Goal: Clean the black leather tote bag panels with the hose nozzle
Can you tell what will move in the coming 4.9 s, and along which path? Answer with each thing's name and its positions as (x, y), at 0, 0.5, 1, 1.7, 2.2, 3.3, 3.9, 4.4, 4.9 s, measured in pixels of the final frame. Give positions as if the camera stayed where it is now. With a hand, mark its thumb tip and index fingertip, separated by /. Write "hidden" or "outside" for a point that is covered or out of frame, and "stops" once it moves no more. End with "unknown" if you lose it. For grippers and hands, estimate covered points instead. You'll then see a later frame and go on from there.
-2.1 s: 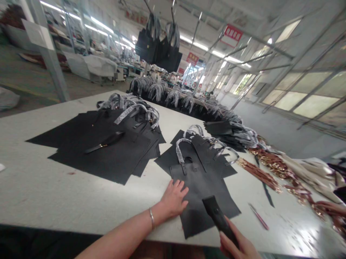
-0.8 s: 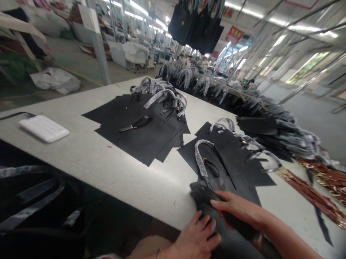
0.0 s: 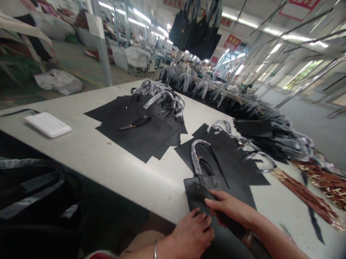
black hose nozzle: (214, 204) (226, 194) (217, 200) (225, 211) (238, 213) (240, 210) (240, 199) outside outside
black leather tote panel with handle: (222, 227) (221, 228) (220, 227) (219, 227) (213, 227) (208, 225) (208, 224) (200, 224) (199, 222)
left hand: (214, 245)/(212, 232) (216, 243)/(213, 222) (217, 238)/(214, 223) (218, 235)/(214, 223) (213, 229)/(212, 212) (204, 231)/(209, 221) (202, 227)/(210, 222) (195, 166)/(196, 157) (198, 168)/(201, 162)
right hand: (205, 200)/(207, 205) (216, 188)/(217, 191) (209, 194)/(212, 199) (219, 205)/(218, 207) (233, 207)/(231, 209) (232, 198)/(233, 202) (237, 190)/(237, 194) outside outside

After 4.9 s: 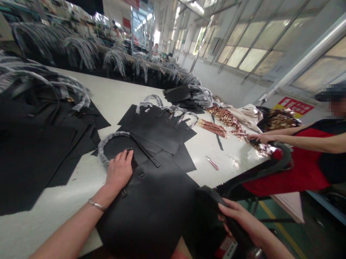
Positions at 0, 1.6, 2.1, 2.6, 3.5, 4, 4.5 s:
black hose nozzle: (222, 210) hidden (164, 192) (166, 192) (165, 192) (164, 192) (166, 194)
black leather tote panel with handle: (147, 209) (133, 200) (140, 229) (144, 221) (150, 226) (152, 223) (153, 225)
left hand: (129, 160)/(132, 151) (117, 180)/(116, 193) (132, 197)/(138, 193) (147, 193)/(153, 192) (148, 204)/(145, 200) (148, 207)/(142, 195) (149, 207)/(147, 196)

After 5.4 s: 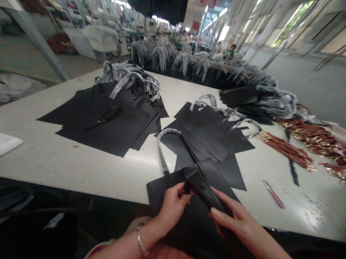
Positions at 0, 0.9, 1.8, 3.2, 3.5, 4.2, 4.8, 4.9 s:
black hose nozzle: (208, 196) (208, 201) (209, 197) hidden hidden (230, 201) (215, 193) (214, 192)
black leather tote panel with handle: (192, 216) (192, 214) (192, 213) (184, 170) (191, 201) (185, 205) stops
left hand: (191, 195)/(194, 191) (184, 180)/(187, 183) (188, 185)/(192, 186) (209, 148)/(211, 157) (192, 180)/(195, 175) (190, 187)/(194, 178) (188, 191)/(184, 190) (188, 191)/(184, 190)

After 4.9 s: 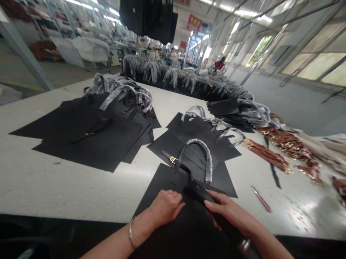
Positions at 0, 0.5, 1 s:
black hose nozzle: (208, 202) (193, 198) (194, 175)
left hand: (183, 204)/(178, 203) (183, 210)/(179, 212) (183, 210)/(178, 211)
right hand: (203, 200)/(198, 192) (190, 201)/(184, 191) (190, 176)/(190, 164)

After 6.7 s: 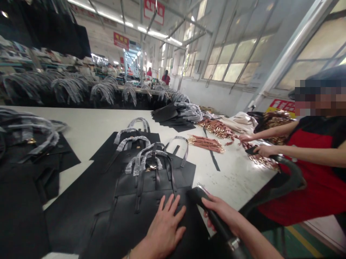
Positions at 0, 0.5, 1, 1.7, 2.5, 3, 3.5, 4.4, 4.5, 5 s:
black hose nozzle: (210, 211) (200, 194) (188, 200) (154, 206) (127, 193) hidden hidden (171, 212) (173, 216) (171, 224)
black leather tote panel with handle: (153, 224) (149, 223) (145, 226) (152, 227) (151, 222) (149, 210) (150, 222) (149, 240) (147, 241) (144, 253)
left hand: (184, 229)/(187, 207) (184, 227)/(186, 206) (178, 225)/(179, 219) (176, 239)/(181, 231) (175, 243)/(181, 229) (146, 215)/(135, 194) (143, 189)/(140, 199) (144, 196)/(141, 206) (136, 202)/(137, 205) (122, 221)/(126, 217)
right hand: (200, 195)/(198, 196) (195, 183)/(196, 187) (180, 192)/(179, 193) (147, 211)/(144, 203) (116, 192)/(120, 184) unknown

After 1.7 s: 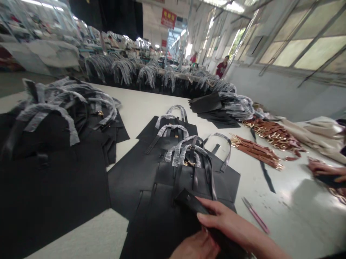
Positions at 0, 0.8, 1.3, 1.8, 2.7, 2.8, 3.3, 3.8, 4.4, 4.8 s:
black hose nozzle: (201, 212) (175, 187) hidden hidden (221, 227) (221, 231) (214, 236) (214, 234) (213, 231) (212, 229)
black leather tote panel with handle: (187, 223) (186, 218) (187, 207) (189, 221) (188, 240) (185, 239) (184, 253) (184, 250) (181, 245) (182, 243)
left hand: (215, 252)/(220, 245) (214, 257)/(221, 243) (184, 210)/(174, 184) (184, 183)/(181, 193) (185, 192)/(180, 200) (176, 195)/(176, 197) (165, 209)/(167, 206) (165, 192)/(162, 196) (164, 188)/(163, 192) (166, 200)/(164, 202)
right hand: (196, 216)/(187, 201) (167, 183)/(166, 173) unknown

